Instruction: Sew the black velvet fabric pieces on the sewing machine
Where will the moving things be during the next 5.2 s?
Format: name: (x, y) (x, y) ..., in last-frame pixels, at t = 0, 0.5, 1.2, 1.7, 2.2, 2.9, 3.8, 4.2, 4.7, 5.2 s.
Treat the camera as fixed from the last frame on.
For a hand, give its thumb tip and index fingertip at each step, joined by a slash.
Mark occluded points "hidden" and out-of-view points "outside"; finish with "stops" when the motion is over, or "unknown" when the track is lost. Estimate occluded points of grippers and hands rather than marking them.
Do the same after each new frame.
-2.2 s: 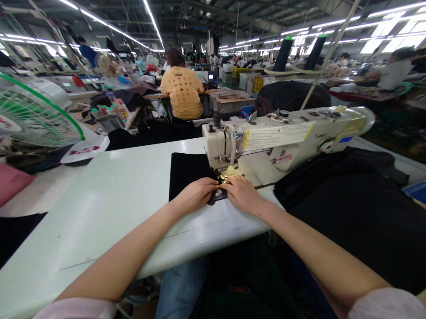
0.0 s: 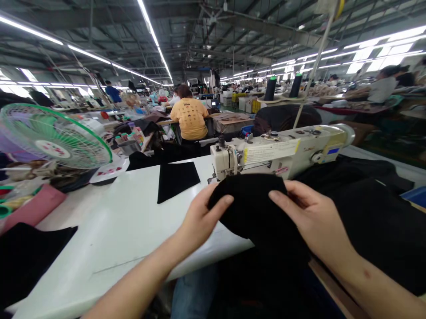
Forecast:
black velvet fabric piece: (256, 217) (228, 233) (201, 249) (204, 237) (230, 228) (235, 222) (231, 223) (232, 223) (200, 221) (213, 249)

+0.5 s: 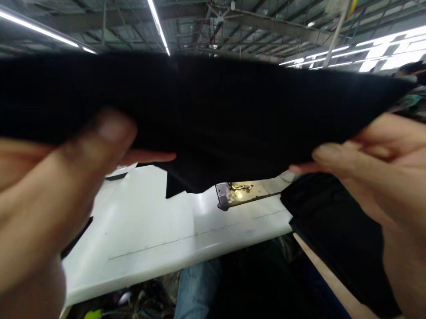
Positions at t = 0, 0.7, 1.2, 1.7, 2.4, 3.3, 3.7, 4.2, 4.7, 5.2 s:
black velvet fabric piece: (234, 227) (208, 241) (211, 231) (235, 222) (239, 216) (237, 217) (238, 218) (208, 215) (219, 242) (217, 225)

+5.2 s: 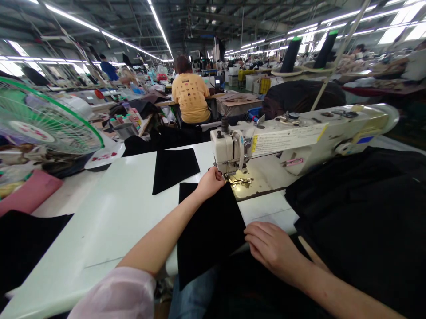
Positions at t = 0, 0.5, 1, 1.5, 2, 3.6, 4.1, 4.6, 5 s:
black velvet fabric piece: (209, 229) (204, 222) (201, 189) (196, 173) (178, 171) (173, 176) stops
black velvet fabric piece: hidden hidden hidden hidden (360, 216) (283, 245) hidden (221, 267) (222, 234)
left hand: (223, 182)/(221, 178) (234, 213)/(236, 212) (227, 214)/(237, 209) (222, 187)/(228, 185) (192, 182)/(193, 171) (255, 187)/(236, 185) unknown
right hand: (252, 240)/(244, 244) (255, 244)/(242, 240) (240, 209)/(231, 207) (237, 196)/(229, 192) (345, 244)/(348, 247) (350, 231)/(298, 201) unknown

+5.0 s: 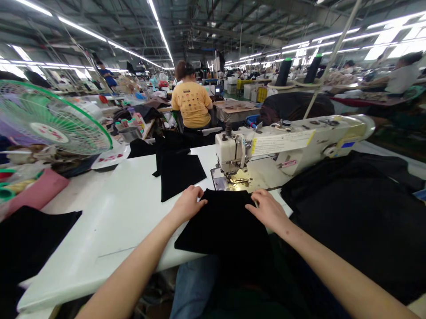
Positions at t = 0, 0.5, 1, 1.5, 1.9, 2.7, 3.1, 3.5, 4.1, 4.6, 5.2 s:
black velvet fabric piece: (225, 226) (233, 222) (236, 218) (236, 219) (236, 220) (223, 224) (197, 217) (211, 232) (211, 221) (209, 208) (205, 180)
left hand: (205, 201)/(203, 199) (205, 207)/(203, 198) (201, 197)/(198, 195) (198, 195)/(195, 198) (197, 193)/(192, 197) (197, 198)/(182, 200) (194, 170)/(185, 170) (222, 187)/(222, 187) (226, 180)/(224, 178) (238, 238)/(248, 232) (228, 198)/(234, 196)
right hand: (247, 205)/(252, 206) (261, 197)/(259, 199) (265, 197)/(269, 191) (268, 194)/(270, 189) (269, 193)/(270, 188) (266, 192)/(270, 189) (250, 224)/(252, 218) (253, 240)/(247, 246) (251, 229)/(245, 232) (257, 232)/(240, 226) (240, 196)/(231, 194)

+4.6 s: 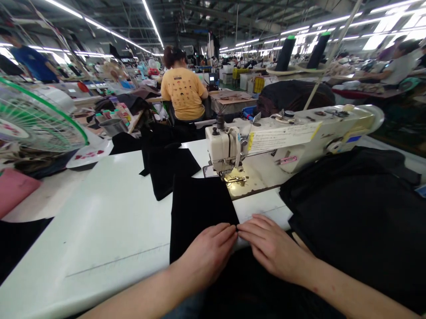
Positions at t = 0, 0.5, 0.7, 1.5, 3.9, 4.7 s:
black velvet fabric piece: (200, 213) (197, 180) (196, 173) (138, 169) (137, 181) (137, 181)
black velvet fabric piece: hidden hidden hidden (375, 228) (203, 251) (218, 233)
left hand: (231, 250)/(243, 242) (221, 202)/(228, 200) (217, 190)/(224, 188) (163, 167)/(161, 169) (144, 318)/(162, 304) (188, 215)/(186, 206)
right hand: (254, 243)/(234, 236) (235, 198)/(225, 197) (231, 191)/(223, 189) (335, 233)/(330, 229) (254, 271)/(239, 267) (247, 209)/(246, 201)

